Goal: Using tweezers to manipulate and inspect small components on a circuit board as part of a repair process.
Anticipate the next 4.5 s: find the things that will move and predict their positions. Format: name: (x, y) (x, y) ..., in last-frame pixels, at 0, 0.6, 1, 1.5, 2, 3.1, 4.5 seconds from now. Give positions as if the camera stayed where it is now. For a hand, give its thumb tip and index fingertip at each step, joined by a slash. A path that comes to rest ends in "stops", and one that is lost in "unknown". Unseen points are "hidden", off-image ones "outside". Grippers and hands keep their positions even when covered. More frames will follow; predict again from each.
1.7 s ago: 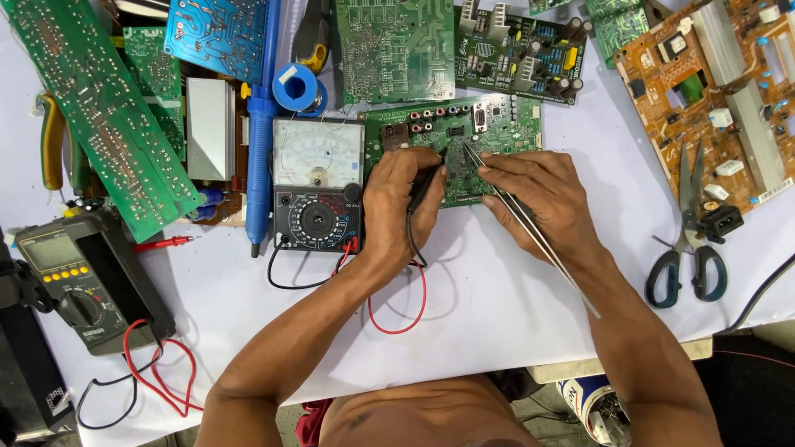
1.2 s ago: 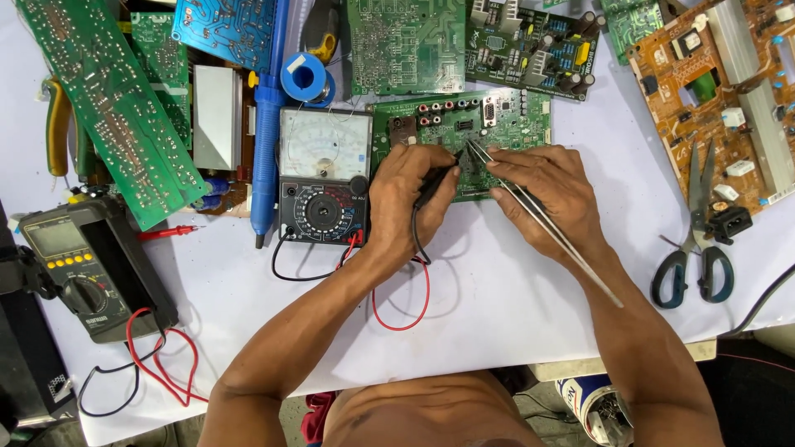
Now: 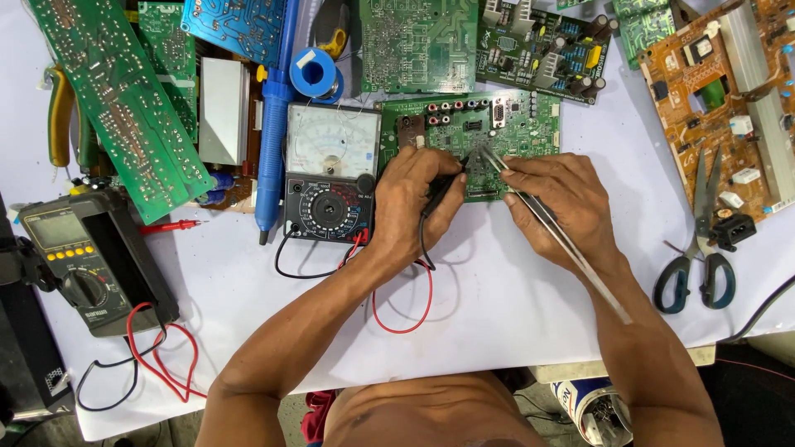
long metal tweezers: (556, 235) (554, 231) (556, 226) (555, 228) (551, 226) (544, 223) (533, 223)
black multimeter probe: (440, 190) (438, 190) (438, 191) (439, 192) (483, 202) stops
left hand: (463, 175)/(458, 172) (460, 173)/(457, 171) (460, 177)/(455, 173) (461, 177)/(459, 170) (526, 320)/(566, 279) (507, 373)/(526, 340) (593, 374)/(631, 383)

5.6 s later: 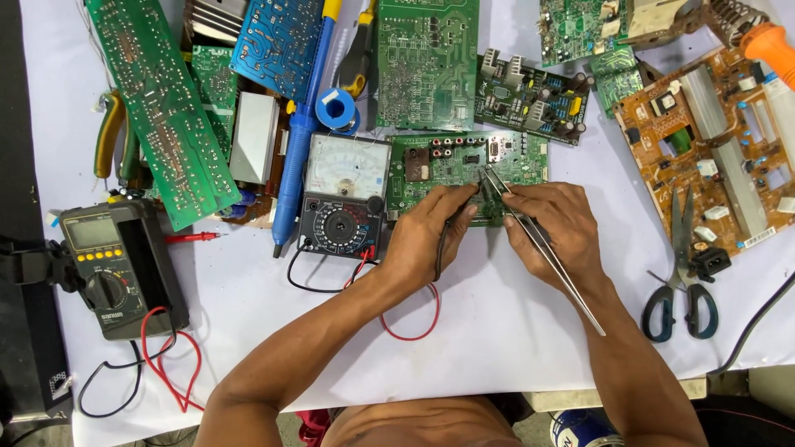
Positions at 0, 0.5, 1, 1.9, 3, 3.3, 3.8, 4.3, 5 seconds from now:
black multimeter probe: (456, 215) (447, 205) (442, 202) stops
left hand: (475, 209)/(478, 191) (462, 197)/(466, 182) (457, 194)/(462, 180) (458, 195)/(463, 179) (457, 197)/(461, 183) (456, 196)/(460, 183) (455, 196)/(459, 185) (452, 195)/(457, 180) (457, 199)/(463, 187)

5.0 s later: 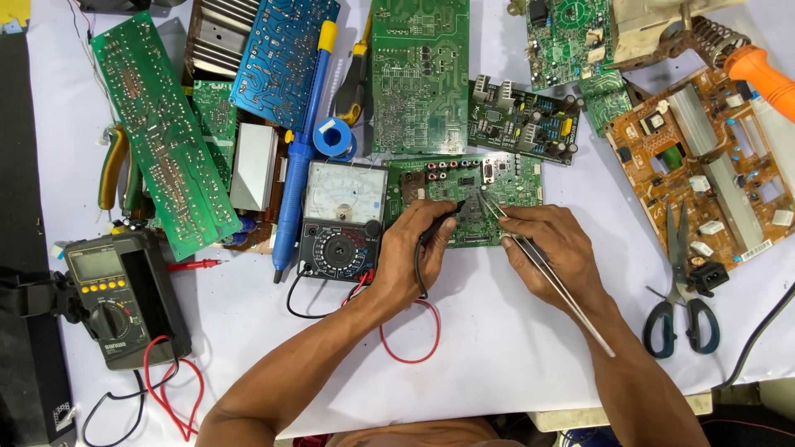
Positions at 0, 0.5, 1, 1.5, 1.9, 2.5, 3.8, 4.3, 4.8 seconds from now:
long metal tweezers: (547, 273) (542, 277) (546, 272) (549, 271) (544, 271) (549, 271) (548, 268) (549, 264) (558, 260)

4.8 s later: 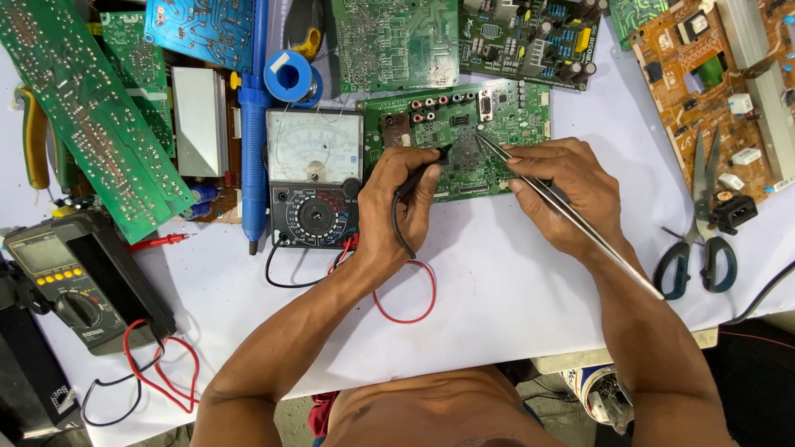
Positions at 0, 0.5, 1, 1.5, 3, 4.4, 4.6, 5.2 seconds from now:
long metal tweezers: (569, 215) (547, 211) (557, 222) (566, 223) (563, 231) (562, 251) (554, 252) (568, 241)
black multimeter probe: (415, 176) (424, 174) (418, 180) (420, 181) (417, 184) (431, 189) (426, 191) (421, 185)
left hand: (433, 169)/(437, 158) (441, 163)/(443, 149) (437, 167)/(439, 156) (437, 171)/(439, 161) (436, 176)/(440, 168) (448, 178)/(450, 168) (442, 178)/(443, 174) (440, 176)/(438, 170)
right hand: (508, 180)/(508, 171) (501, 175)/(502, 161) (510, 181)/(508, 174) (508, 185)/(506, 177) (509, 191)/(509, 183) (498, 206)/(496, 196) (497, 202)/(497, 195) (500, 196)/(499, 187)

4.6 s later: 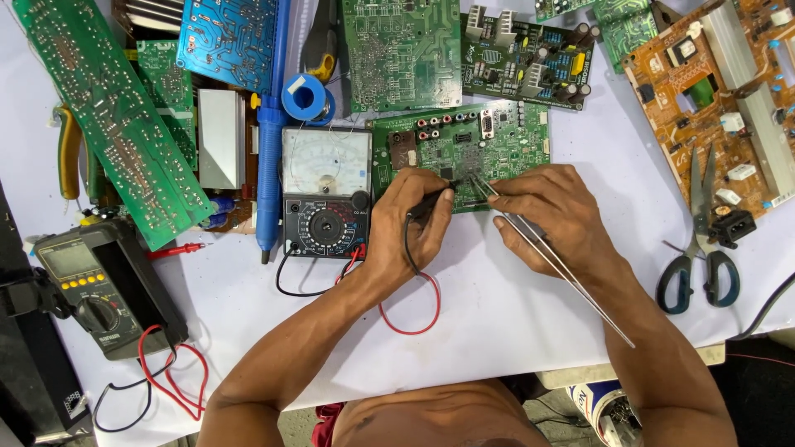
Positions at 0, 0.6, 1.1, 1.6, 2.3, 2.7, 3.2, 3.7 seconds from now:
long metal tweezers: (553, 261) (566, 250) (556, 242) (564, 236) (552, 242) (551, 243) (562, 236) (555, 239)
right hand: (497, 213)/(498, 207) (500, 207)/(499, 199) (502, 196)/(504, 188) stops

